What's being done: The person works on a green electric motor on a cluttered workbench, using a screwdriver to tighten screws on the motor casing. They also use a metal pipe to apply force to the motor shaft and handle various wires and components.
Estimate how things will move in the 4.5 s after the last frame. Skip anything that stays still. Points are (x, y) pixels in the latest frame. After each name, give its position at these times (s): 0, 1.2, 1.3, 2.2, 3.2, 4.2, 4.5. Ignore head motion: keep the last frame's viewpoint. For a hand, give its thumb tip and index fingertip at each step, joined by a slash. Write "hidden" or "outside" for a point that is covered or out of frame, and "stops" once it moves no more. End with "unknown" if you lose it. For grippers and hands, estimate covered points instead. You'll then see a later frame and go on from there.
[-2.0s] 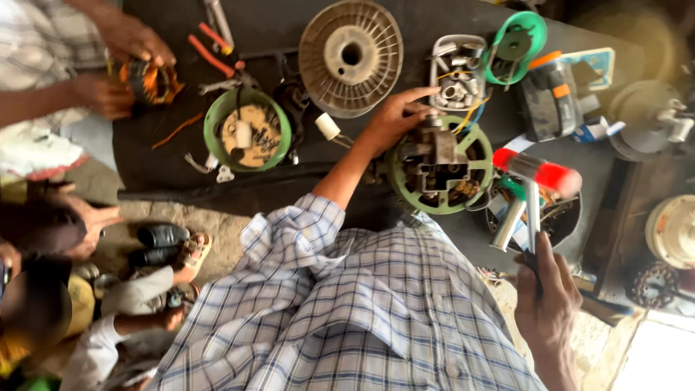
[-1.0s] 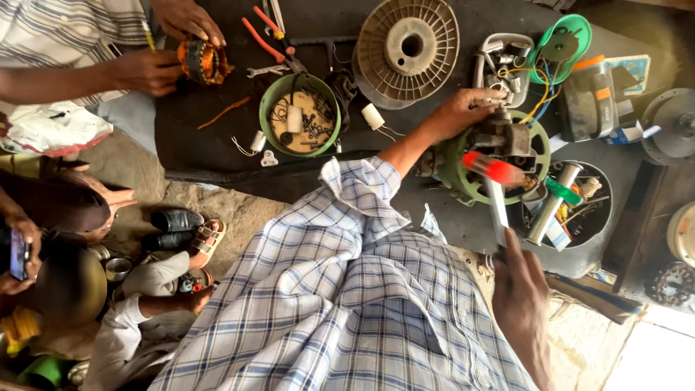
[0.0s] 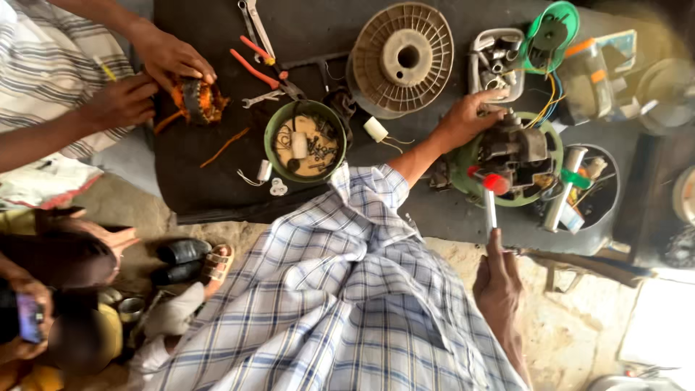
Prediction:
green electric motor assembly: (506, 159) (511, 146) (513, 147) (527, 146) (526, 153) (514, 148) (525, 145)
red-headed mallet: (491, 211) (624, 113) (617, 108) (630, 91) (635, 105) (632, 152) (590, 141)
left hand: (508, 116)/(510, 91) (504, 101)/(507, 81) (505, 105)/(506, 79) (510, 102)/(496, 71) (509, 109)/(491, 74) (536, 100)/(539, 86) (545, 109)/(555, 88)
right hand: (491, 263)/(504, 230) (579, 192)/(596, 161) (581, 187)/(594, 154) (608, 172)/(601, 141) (607, 177)/(598, 138) (606, 210)/(608, 186) (589, 190)/(595, 169)

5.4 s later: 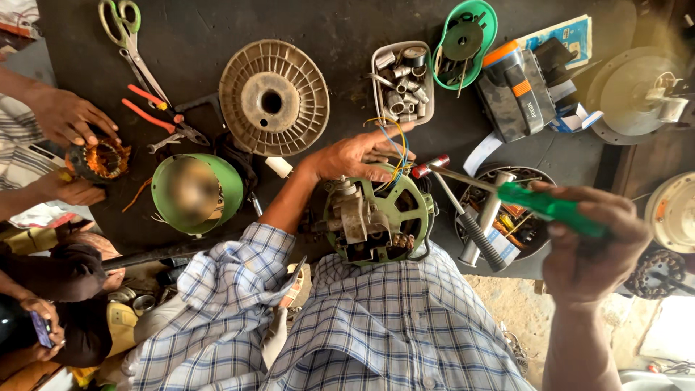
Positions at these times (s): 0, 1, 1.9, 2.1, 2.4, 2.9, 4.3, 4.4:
green electric motor assembly: (375, 213) (380, 217) (379, 219) (379, 221) (378, 221) (376, 221) (392, 194) (389, 193)
green-handled screwdriver: (527, 198) (440, 200) (443, 192) (436, 200) (434, 203) (430, 207) (528, 206) (528, 206)
left hand: (391, 181)/(411, 123) (392, 182)/(411, 127) (391, 183)/(403, 130) (391, 183)/(402, 129) (391, 183)/(403, 128) (390, 183)/(402, 127) (387, 166)/(387, 126) (386, 168)/(381, 129)
right hand: (562, 216)/(590, 206) (463, 228)/(466, 197) (449, 201)/(454, 166) (456, 212)/(461, 180) (445, 218)/(437, 184) (448, 234)/(447, 192) (456, 181)/(454, 168) (434, 170)/(429, 156)

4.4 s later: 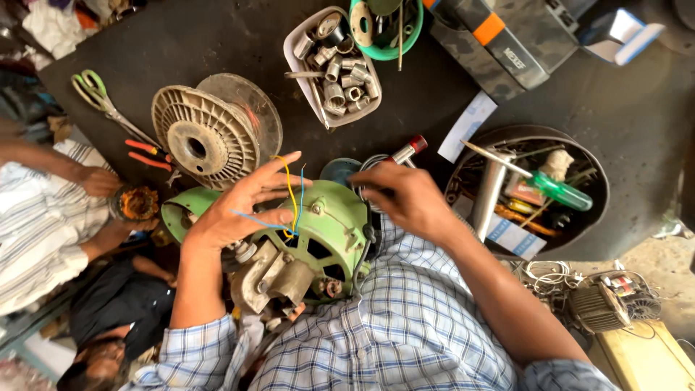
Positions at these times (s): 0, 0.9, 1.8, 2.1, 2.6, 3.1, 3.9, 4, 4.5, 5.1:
green electric motor assembly: (309, 241) (310, 251) (330, 251) (312, 267) (314, 249) (283, 266) (286, 246) (294, 243) (317, 229) (336, 200)
left hand: (290, 220)/(294, 158) (310, 227)/(311, 169) (278, 290)/(251, 251) (271, 281)/(230, 243) (259, 265)/(227, 229) (281, 288)/(215, 257) (274, 280)/(214, 257) (274, 276)/(218, 254) (290, 263)/(242, 242) (306, 237)/(264, 208)
right hand: (364, 196)/(354, 179) (326, 217)/(312, 208) (376, 215)/(374, 194) (346, 275)/(349, 206) (339, 248)/(336, 189) (316, 295)/(291, 180) (298, 212)/(280, 153) (306, 204)/(287, 153) (331, 178)/(308, 142) (358, 138)/(347, 124)

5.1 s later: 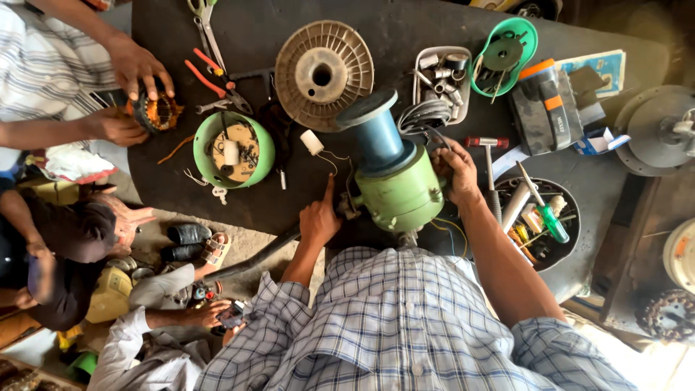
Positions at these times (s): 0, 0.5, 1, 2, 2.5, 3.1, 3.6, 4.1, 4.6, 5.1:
green electric motor assembly: (400, 191) (405, 186) (414, 185) (410, 168) (398, 169) (412, 163) (415, 159) stops
green-handled screwdriver: (547, 215) (547, 215) (547, 215) (547, 215) (584, 215) (564, 259) (509, 284) (503, 257) (500, 252) (494, 238)
left hand: (338, 219)/(328, 173) (342, 200)/(338, 167) (446, 177)/(474, 164) (446, 157)/(481, 142) (431, 164)/(462, 146) (445, 156)/(477, 139) (449, 151)/(479, 134) (449, 149)/(481, 131) (452, 148)/(484, 130) (450, 150)/(489, 129)
right hand: (445, 152)/(439, 142) (500, 177)/(498, 166) (507, 231)/(518, 219) (501, 215)/(519, 206) (530, 206)/(550, 190) (517, 247)/(520, 238) (462, 275)/(473, 265) (472, 246)/(477, 237) (478, 245)/(478, 235) (494, 233)/(480, 227)

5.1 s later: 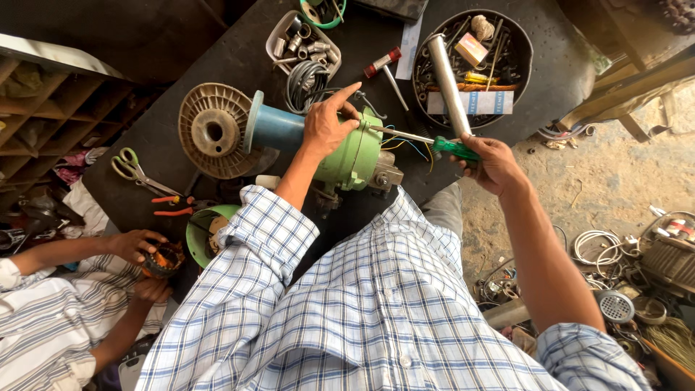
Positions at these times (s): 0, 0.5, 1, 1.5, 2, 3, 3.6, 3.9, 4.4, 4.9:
green electric motor assembly: (352, 152) (353, 152) (352, 151) (354, 152) (354, 152) (353, 155) (345, 167) (346, 164) (353, 160) (356, 154)
green-handled screwdriver: (443, 146) (441, 145) (441, 145) (443, 142) (464, 101) (476, 102) stops
left hand: (356, 123)/(359, 82) (357, 123)/(360, 79) (358, 117)/(359, 81) (358, 124)/(366, 86) (356, 124)/(366, 85) (358, 120)/(365, 88) (350, 130)/(354, 96) (348, 130)/(351, 97) (359, 125)/(366, 94) (363, 121)/(369, 89)
right hand: (466, 136)/(454, 142) (448, 148)/(441, 138) (435, 155)/(438, 135) (437, 147)/(446, 135) (450, 101)/(454, 89) (375, 129)/(377, 123) (366, 135)/(369, 130) (367, 135)/(370, 130) (379, 135)/(382, 125) (380, 133)/(380, 125)

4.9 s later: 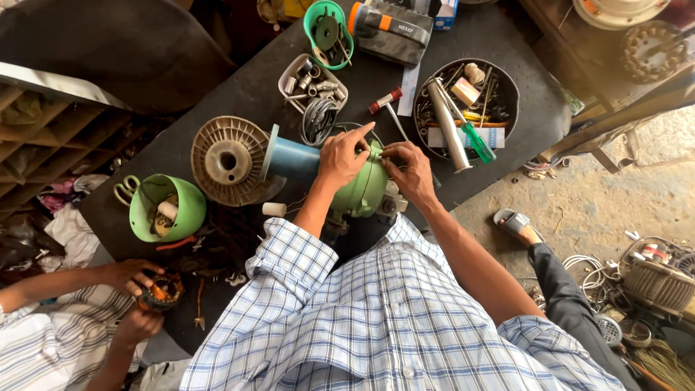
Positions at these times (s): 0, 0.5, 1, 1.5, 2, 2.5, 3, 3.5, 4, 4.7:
green electric motor assembly: (361, 182) (363, 181) (365, 181) (366, 180) (365, 181) (365, 182) (365, 183) (364, 184) (365, 185) (378, 176)
small metal bolt: hidden hidden (385, 156) (385, 156) (385, 158) (384, 158) (386, 156) (389, 155) (412, 148) (414, 128)
left hand: (367, 152)/(373, 122) (369, 151)/(375, 121) (370, 151)/(376, 121) (370, 152)/(377, 121) (370, 153)/(376, 122) (368, 150)/(371, 120) (367, 150)/(371, 121) (368, 151)/(370, 121) (368, 149)/(369, 118) (327, 183)/(334, 173)
right hand: (384, 162)/(384, 155) (385, 156)/(386, 152) (386, 157)/(388, 152) (386, 161)/(389, 153) (386, 162)/(390, 152) (382, 162)/(385, 153) (386, 163)/(385, 153) (392, 159)/(388, 153) (417, 147)/(411, 143) (418, 127)/(412, 121)

